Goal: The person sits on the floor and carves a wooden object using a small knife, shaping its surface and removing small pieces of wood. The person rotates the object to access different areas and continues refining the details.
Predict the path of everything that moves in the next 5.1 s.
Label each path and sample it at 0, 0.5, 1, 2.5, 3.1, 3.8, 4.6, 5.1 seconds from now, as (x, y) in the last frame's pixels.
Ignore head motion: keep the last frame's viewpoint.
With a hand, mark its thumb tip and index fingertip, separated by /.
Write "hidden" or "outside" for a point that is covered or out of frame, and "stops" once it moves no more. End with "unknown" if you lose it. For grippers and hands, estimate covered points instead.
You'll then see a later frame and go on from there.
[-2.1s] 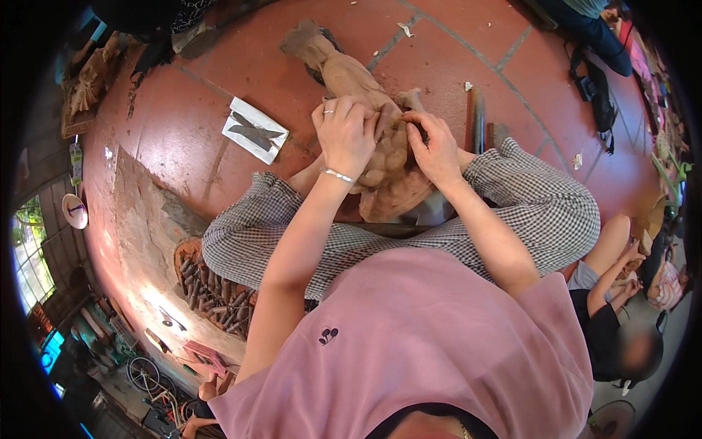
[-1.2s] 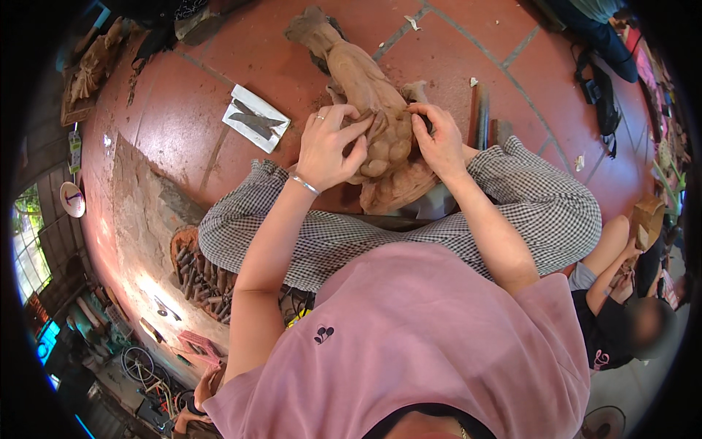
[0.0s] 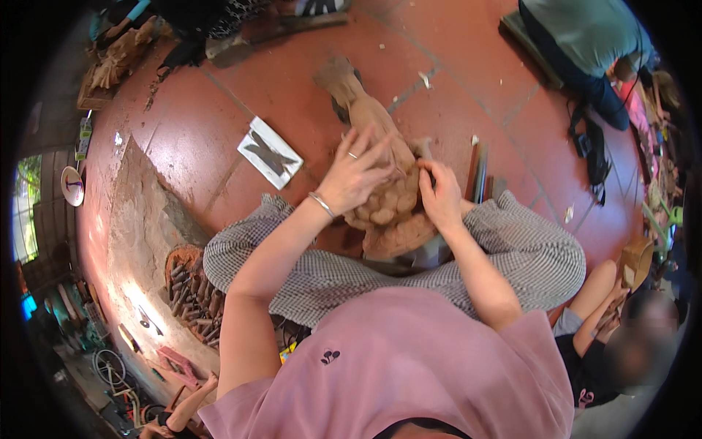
small brown sanding tool: (393, 176) (388, 172) (371, 179) (364, 174) (360, 172) (366, 174) (376, 172) (382, 175)
left hand: (376, 181)/(388, 169) (370, 183)/(382, 174) (362, 183)/(374, 176) (358, 173)/(360, 171) (354, 176)/(358, 171) (363, 174)/(365, 171) (375, 175)/(374, 170) (379, 178)/(374, 175)
right hand: (422, 172)/(422, 163) (421, 175)/(420, 167) (418, 172)/(417, 164) (417, 172)/(417, 164) (415, 173)/(415, 167) (412, 173)/(413, 166) (434, 145)/(436, 134) (414, 117)/(410, 108)

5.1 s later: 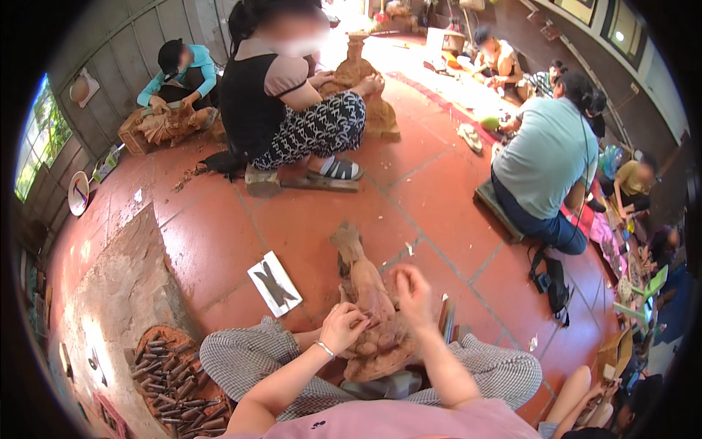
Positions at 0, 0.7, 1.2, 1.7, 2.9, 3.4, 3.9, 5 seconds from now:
small brown sanding tool: (367, 319) (366, 316) (370, 315) (384, 299) (377, 305) (374, 310) (374, 311) (382, 291)
left hand: (365, 321)/(361, 319) (366, 316)/(357, 313) (368, 314)/(359, 313) (376, 306)/(368, 304) (375, 308)/(365, 307) (374, 310)/(364, 306) (372, 311)/(363, 309) (379, 294)/(371, 294)
right hand: (397, 276)/(395, 270) (390, 305)/(390, 303) stops

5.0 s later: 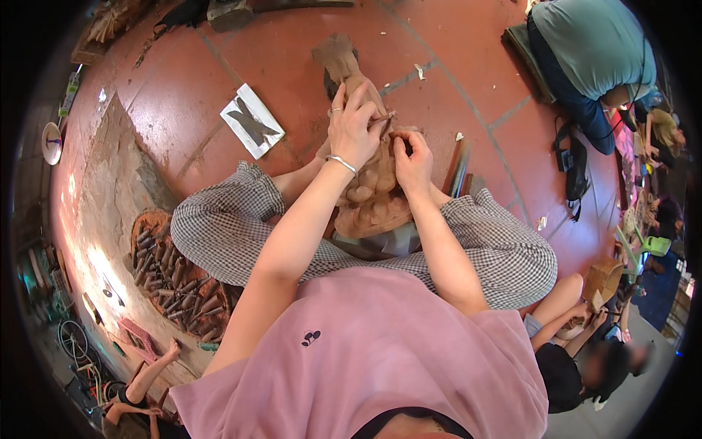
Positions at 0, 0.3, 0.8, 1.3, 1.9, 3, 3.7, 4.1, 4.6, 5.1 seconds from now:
carved wooden statue: (372, 137) (371, 138) (365, 139) (368, 147) stops
small brown sanding tool: (385, 119) (386, 122) (365, 130) (366, 135) (346, 149) (354, 149) (355, 152) (355, 146) (359, 150) (363, 141)
left hand: (381, 122)/(370, 122) (376, 122)/(367, 122) (356, 128)/(348, 126) (362, 137)/(357, 131) (347, 144)/(340, 140) (353, 147)/(344, 143) (353, 148)/(343, 144) (354, 143)/(347, 140) (357, 142)/(350, 138) (362, 140)/(357, 136)

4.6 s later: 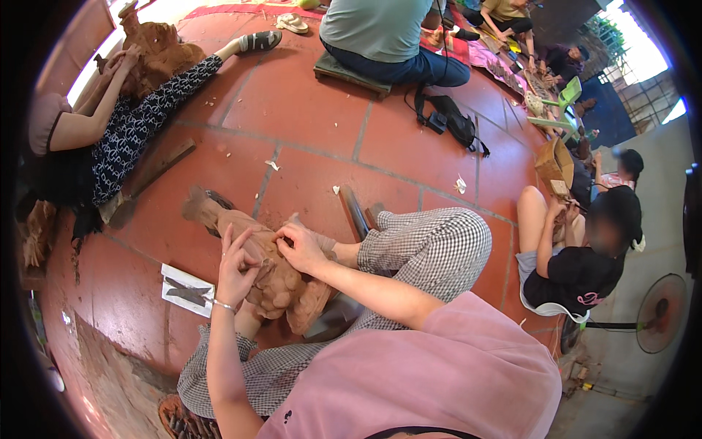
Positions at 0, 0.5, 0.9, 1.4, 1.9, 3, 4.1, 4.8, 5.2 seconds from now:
carved wooden statue: (267, 257) (266, 258) (266, 256) (265, 257) (266, 256) (270, 259) (266, 260) (267, 250) (272, 237)
small brown sanding tool: (264, 266) (262, 258) (263, 251) (259, 263) (262, 263) (260, 264) (267, 252) (226, 281) (222, 283)
left hand: (259, 261)/(251, 262) (261, 257)/(254, 258) (262, 251)/(254, 254) (256, 260)/(251, 262) (258, 260)/(251, 261) (259, 262)/(252, 266) (263, 253)/(254, 256) (222, 278)/(226, 274) (219, 290)/(213, 285)
right hand: (279, 241)/(279, 240) (279, 238)/(278, 235) (279, 238)/(278, 235) (279, 238)/(278, 236) (280, 238)/(278, 236) (279, 239)/(278, 236) (281, 235)/(280, 233) (295, 213)/(290, 218) (321, 206)/(319, 212)

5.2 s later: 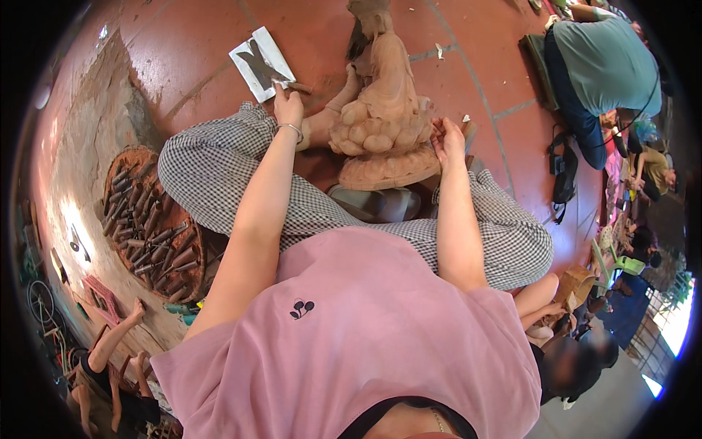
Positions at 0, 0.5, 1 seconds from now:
carved wooden statue: (384, 97) (388, 91) (384, 80)
left hand: (291, 91)/(288, 83) (327, 96)/(331, 95) (332, 101)/(332, 103)

